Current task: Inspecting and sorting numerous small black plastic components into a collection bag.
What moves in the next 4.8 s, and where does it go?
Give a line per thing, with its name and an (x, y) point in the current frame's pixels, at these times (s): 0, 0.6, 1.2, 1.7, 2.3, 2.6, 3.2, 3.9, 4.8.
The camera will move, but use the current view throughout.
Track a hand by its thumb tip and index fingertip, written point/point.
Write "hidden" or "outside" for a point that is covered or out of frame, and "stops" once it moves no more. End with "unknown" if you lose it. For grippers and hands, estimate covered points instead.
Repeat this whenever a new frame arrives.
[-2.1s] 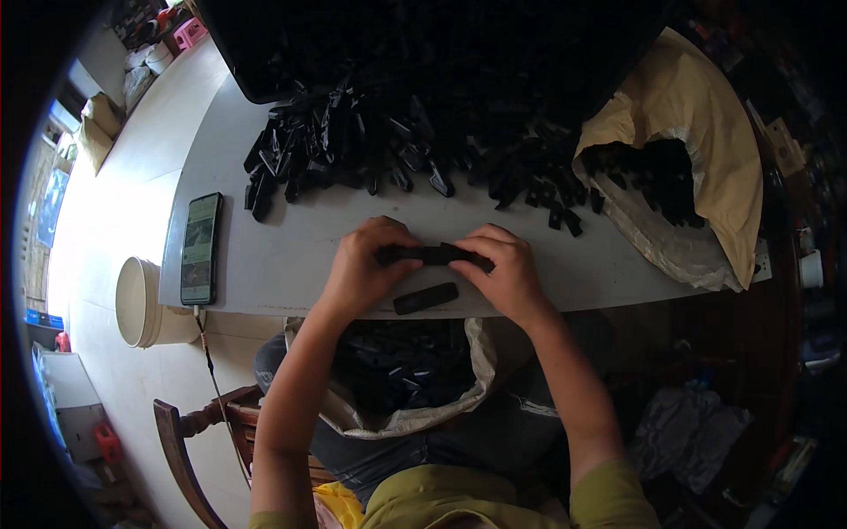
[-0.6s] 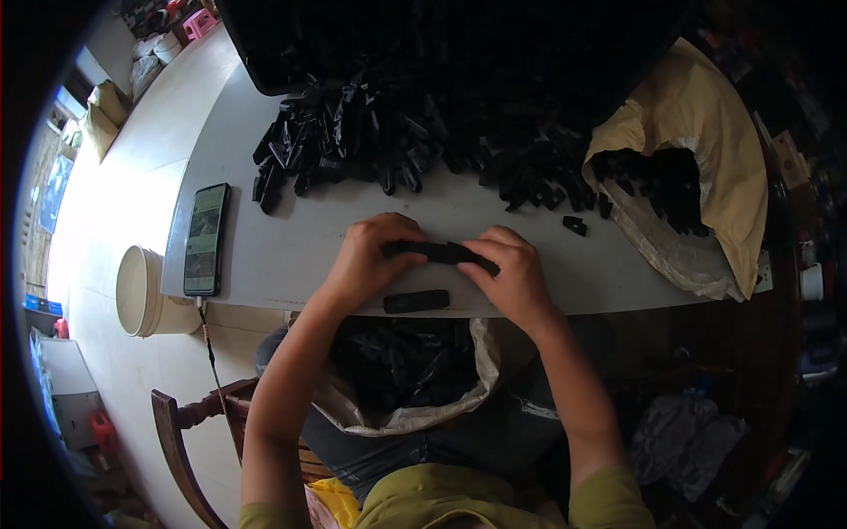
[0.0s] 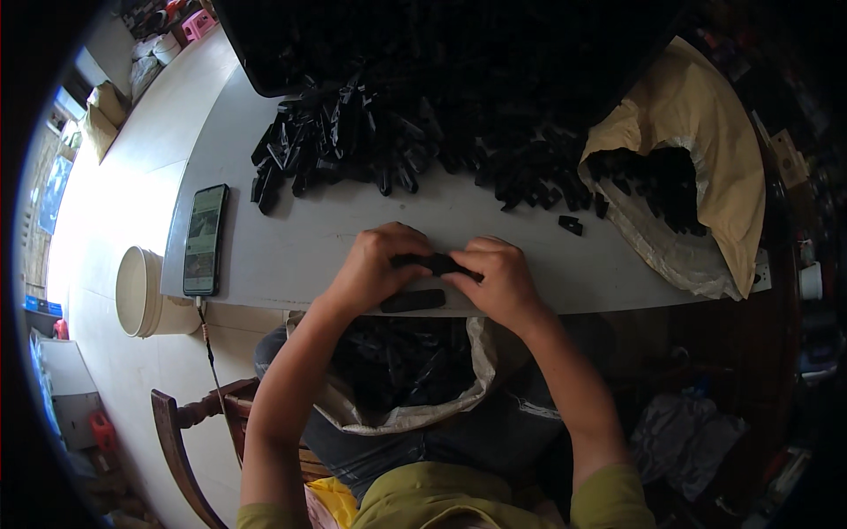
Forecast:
long black plastic shell: hidden hidden hidden (461, 246) (448, 258) (431, 314) hidden hidden hidden
small black plastic insert: (570, 225) (570, 225) (570, 225) (533, 243) (502, 266) hidden hidden hidden hidden
long black plastic shell: hidden hidden hidden (423, 194) (416, 196) (416, 196) (435, 253) (419, 258) hidden
small black plastic insert: hidden hidden hidden hidden hidden hidden hidden (541, 205) (535, 222)
left hand: (420, 271)/(425, 249) (414, 274)/(418, 251) (394, 182)/(406, 171) (455, 242)/(462, 219) (437, 265)/(442, 247) (406, 258)/(412, 234) (428, 264)/(427, 243) (420, 270)/(422, 248) (380, 201)/(386, 187)
right hand: (450, 277)/(449, 253) (451, 282)/(456, 258) (480, 284)/(484, 262) (524, 249)/(533, 230) (480, 276)/(485, 255) (532, 221)/(533, 206) (555, 231)/(543, 207) (457, 269)/(464, 246) (536, 225)/(533, 207)

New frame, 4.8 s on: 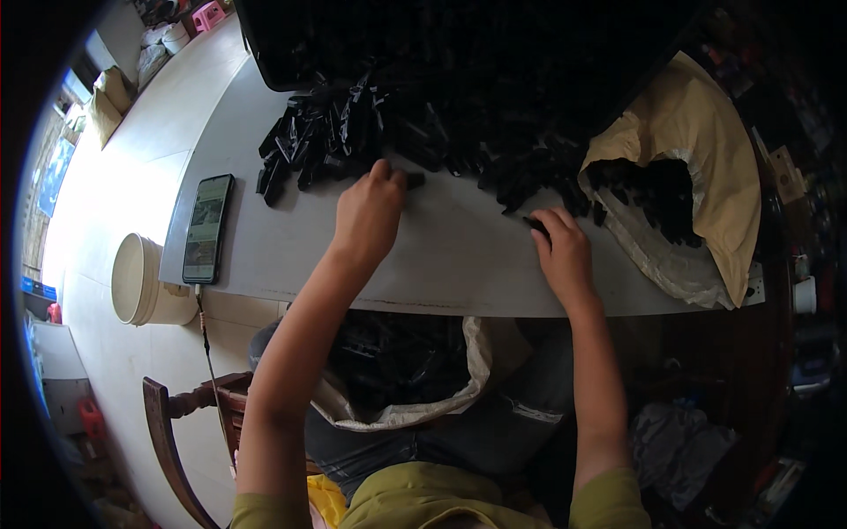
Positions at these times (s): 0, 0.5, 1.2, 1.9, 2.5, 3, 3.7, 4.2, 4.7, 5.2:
long black plastic shell: (404, 181) (410, 262) (438, 317) hidden hidden hidden hidden hidden hidden hidden
small black plastic insert: (537, 226) (460, 255) hidden hidden hidden hidden hidden hidden hidden hidden
long black plastic shell: hidden hidden hidden (462, 219) (428, 270) hidden hidden hidden hidden hidden
small black plastic insert: hidden hidden hidden (541, 214) (480, 267) hidden hidden hidden hidden hidden
long black plastic shell: hidden hidden hidden (462, 190) (453, 195) (453, 195) (460, 243) (446, 266) hidden hidden
small black plastic insert: hidden hidden hidden hidden (464, 206) (470, 207) (501, 268) (501, 282) hidden hidden
small black plastic insert: hidden hidden hidden (516, 213) (516, 213) (516, 213) (516, 213) (516, 213) (517, 216) (538, 244)
left hand: (386, 198)/(393, 185) (415, 275)/(417, 248) (433, 262)/(445, 247) (446, 225)/(457, 208) (426, 285)/(428, 262) (421, 253)/(421, 237) (437, 241)/(462, 223) (439, 275)/(448, 256) (424, 236)/(425, 215) (433, 232)/(433, 214)
right hand: (537, 229)/(535, 212) (451, 267)/(450, 243) (512, 224)/(504, 208) (535, 217)/(535, 207) (467, 277)/(466, 249) (471, 221)/(468, 200) (497, 272)/(502, 257) (488, 287)/(494, 266) (523, 223)/(517, 200) (517, 246)/(514, 223)

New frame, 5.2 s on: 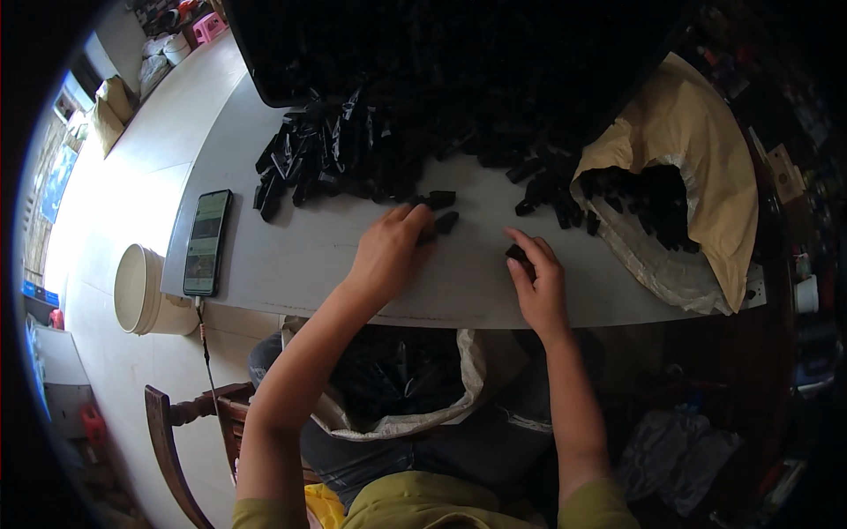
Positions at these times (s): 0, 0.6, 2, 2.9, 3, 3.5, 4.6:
small black plastic insert: (520, 258) (477, 281) hidden hidden hidden hidden hidden
long black plastic shell: (438, 226) (429, 279) hidden hidden hidden hidden hidden
long black plastic shell: (431, 201) (431, 201) (419, 268) (413, 271) (413, 272) (374, 355) (397, 279)
left hand: (425, 247)/(424, 229) (423, 287)/(433, 265) (423, 276)/(428, 255) (419, 285)/(424, 266) (417, 289)/(422, 269) (387, 364)/(393, 345) (385, 305)/(390, 287)
right hand: (507, 259)/(504, 236) (472, 291)/(470, 266) (459, 270)/(454, 255) (446, 288)/(434, 257) (446, 288)/(435, 255) (485, 188)/(506, 164) (467, 292)/(461, 257)

